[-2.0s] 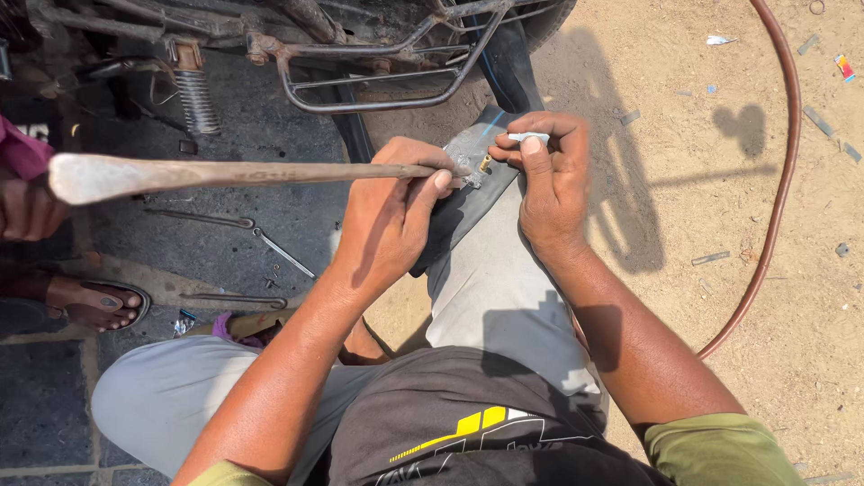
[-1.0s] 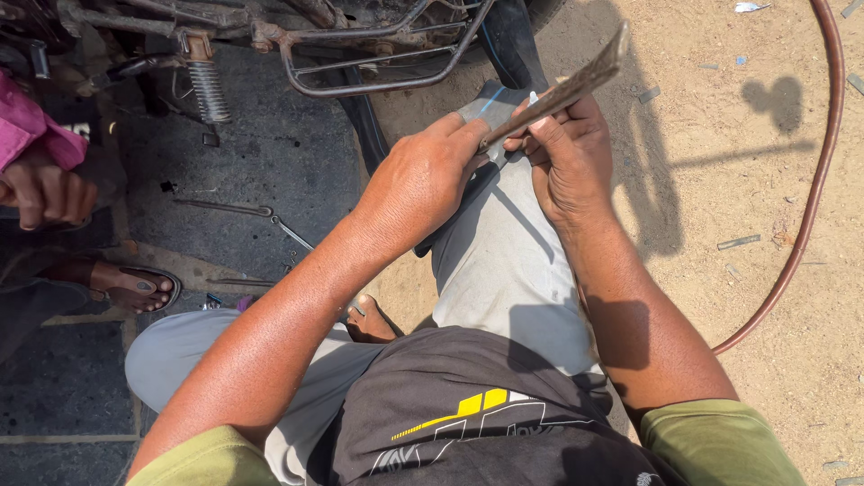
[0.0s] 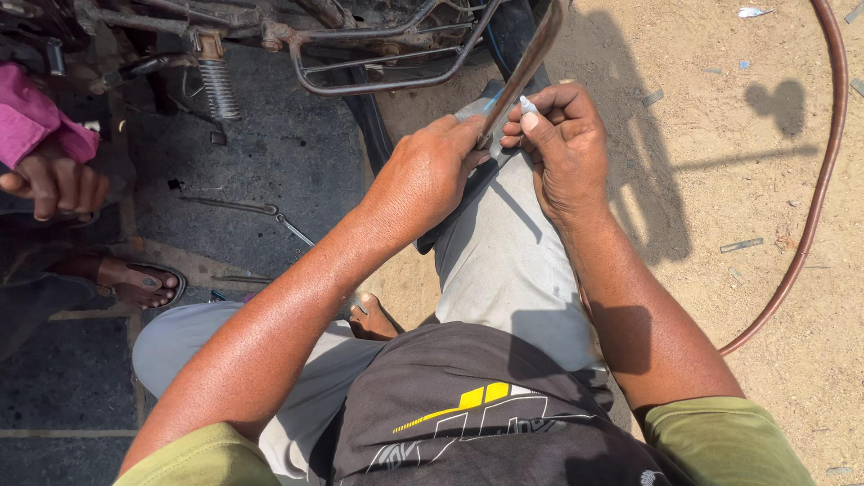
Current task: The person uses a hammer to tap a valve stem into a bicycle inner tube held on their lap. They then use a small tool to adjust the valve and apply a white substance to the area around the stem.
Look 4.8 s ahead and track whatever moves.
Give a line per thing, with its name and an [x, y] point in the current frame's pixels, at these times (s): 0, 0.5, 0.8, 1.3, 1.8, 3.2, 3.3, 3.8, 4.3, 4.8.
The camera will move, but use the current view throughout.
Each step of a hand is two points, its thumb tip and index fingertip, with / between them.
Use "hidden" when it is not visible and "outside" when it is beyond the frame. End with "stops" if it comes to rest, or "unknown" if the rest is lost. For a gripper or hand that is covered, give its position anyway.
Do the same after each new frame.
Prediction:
long metal tire lever: [524, 70] [519, 88] [482, 62] [476, 66] [475, 59] [430, 127] [433, 127] [442, 85] [431, 74] [436, 44]
small white glue tube: [528, 108] [529, 105] [529, 104] [526, 105] [528, 103] [540, 93] [539, 89] [536, 89] [535, 94] [521, 94]
black rubber inner tube with valve: [483, 113] [482, 111] [492, 129] [490, 132] [492, 125] [496, 106] stops
left hand: [492, 156]/[491, 116] [485, 154]/[486, 120] [482, 149]/[481, 123] [478, 149]/[477, 116] [480, 146]/[476, 123] [472, 154]/[471, 130] [470, 153]/[470, 134] [474, 155]/[467, 133] [473, 149]/[469, 129] [474, 148]/[468, 131]
right hand: [527, 112]/[535, 102] [527, 109]/[536, 97] [525, 110]/[535, 99] [524, 110]/[533, 101] [526, 108]/[536, 97] [541, 99]/[551, 76] [545, 100]/[553, 70] [534, 98]/[549, 74] [532, 106]/[550, 74] [524, 106]/[534, 82]

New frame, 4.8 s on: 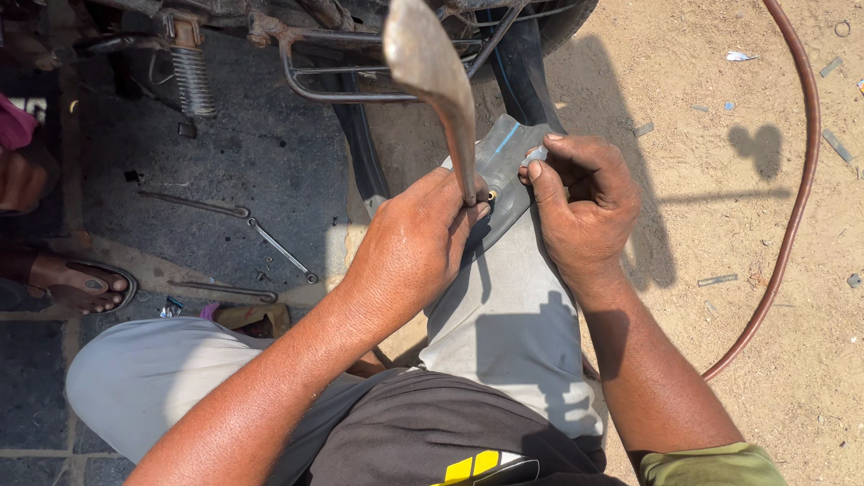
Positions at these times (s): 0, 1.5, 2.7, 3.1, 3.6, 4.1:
long metal tire lever: [450, 101] [491, 115] [413, 95] [408, 85] [411, 79] [439, 69]
left hand: [484, 215]/[478, 195] [483, 212]/[478, 174] [473, 198]/[461, 181] [471, 191]/[462, 174] [471, 192]/[462, 177] [474, 183]/[463, 169]

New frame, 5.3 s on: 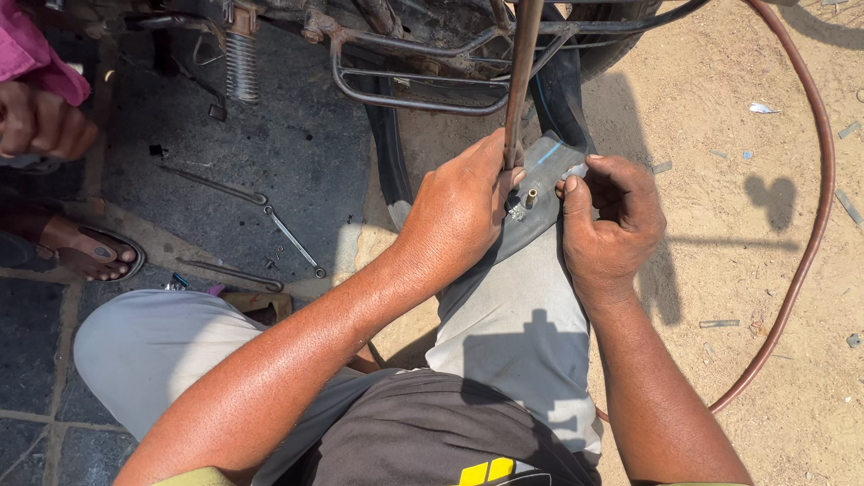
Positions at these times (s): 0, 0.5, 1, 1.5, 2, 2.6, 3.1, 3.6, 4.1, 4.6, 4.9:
long metal tire lever: [521, 70] [510, 75] [479, 79] [509, 84] [490, 93] [509, 102] [517, 107] [540, 106] [573, 114] [564, 113] [592, 116]
black rubber inner tube with valve: [539, 182] [536, 181] [535, 182] [534, 181] [535, 180] [536, 182] [536, 183] [538, 180] [538, 195] [541, 192] [539, 202]
left hand: [520, 175]/[514, 150] [514, 183]/[508, 149] [507, 186]/[498, 166] [517, 173]/[504, 155] [506, 181]/[497, 158] [507, 191]/[492, 176] [508, 195]/[503, 172] [518, 201]/[514, 166] [524, 211]/[519, 182] [525, 214]/[516, 188] [530, 219]/[523, 191]

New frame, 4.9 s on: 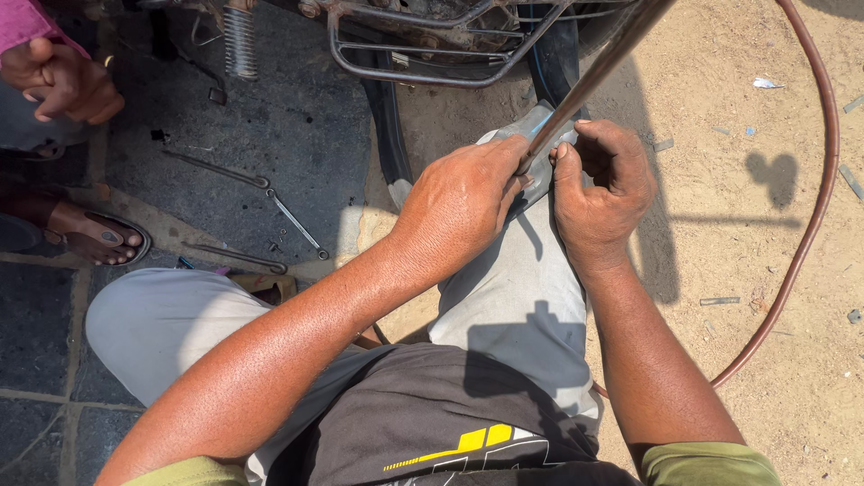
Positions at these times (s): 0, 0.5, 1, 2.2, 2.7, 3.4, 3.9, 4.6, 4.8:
long metal tire lever: [594, 74] [618, 76] [647, 80] [575, 73] [592, 74] [554, 76] [536, 71] [508, 60] [496, 51]
black rubber inner tube with valve: [539, 170] [538, 170] [538, 131] [538, 163] [543, 163] [545, 154] [539, 154] stops
left hand: [529, 185]/[522, 156] [528, 183]/[524, 155] [532, 181]/[528, 151] [524, 172]/[517, 151] [531, 176]/[529, 149] [525, 179]/[526, 140] [516, 170]/[508, 144] [510, 155]/[501, 137] [513, 139]/[500, 126]

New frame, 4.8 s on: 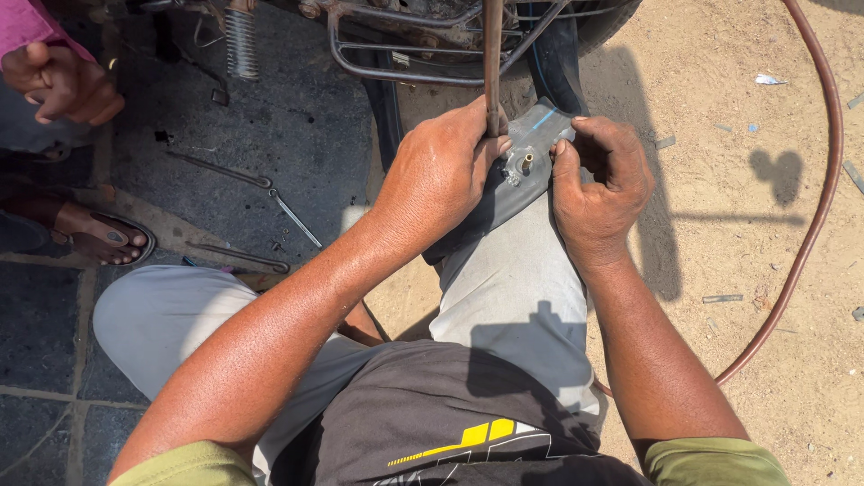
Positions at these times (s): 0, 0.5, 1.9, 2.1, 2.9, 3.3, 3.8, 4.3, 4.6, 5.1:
long metal tire lever: [493, 57] [523, 50] [529, 63] [543, 67] [560, 77] [589, 81] [602, 80] [600, 80] [483, 75] [489, 76]
black rubber inner tube with valve: [536, 151] [537, 151] [536, 150] [537, 153] [538, 162] [532, 167] [536, 169] [538, 168] [535, 152] [533, 154]
left hand: [511, 142]/[498, 129] [519, 128]/[509, 110] [517, 155]/[512, 129] [523, 157]/[518, 134] [524, 171]/[523, 142] [529, 174]/[523, 148] [534, 176]/[530, 151] [530, 177]/[525, 152] [500, 167]/[490, 157] [507, 164]/[496, 149]

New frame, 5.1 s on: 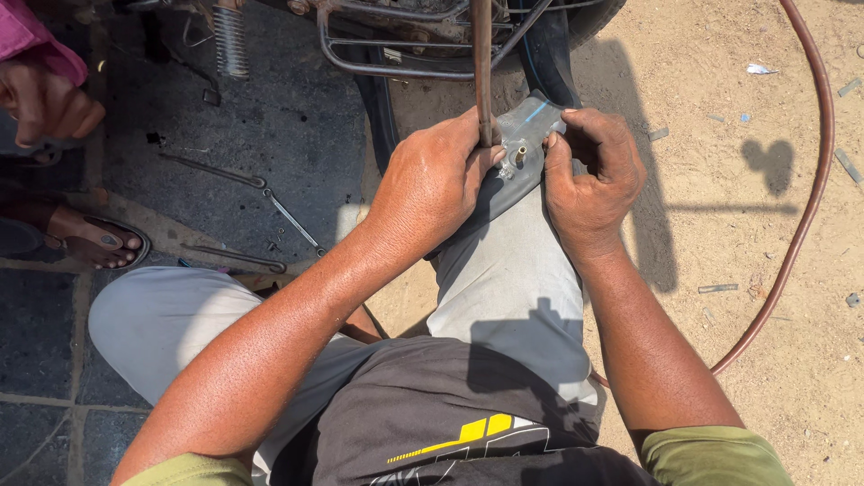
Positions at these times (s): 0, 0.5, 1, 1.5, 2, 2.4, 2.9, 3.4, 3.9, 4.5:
long metal tire lever: [482, 65] [488, 58] [484, 57] [454, 58] [504, 49] [502, 50] [495, 56] [506, 58] [518, 46] [527, 48]
left hand: [502, 155]/[491, 139] [503, 155]/[492, 137] [499, 142]/[486, 131] [491, 124]/[482, 122] [512, 126]/[497, 115] [511, 132]/[496, 120] [503, 140]/[492, 123] [509, 146]/[497, 127] [509, 149]/[497, 123] [512, 149]/[508, 120]

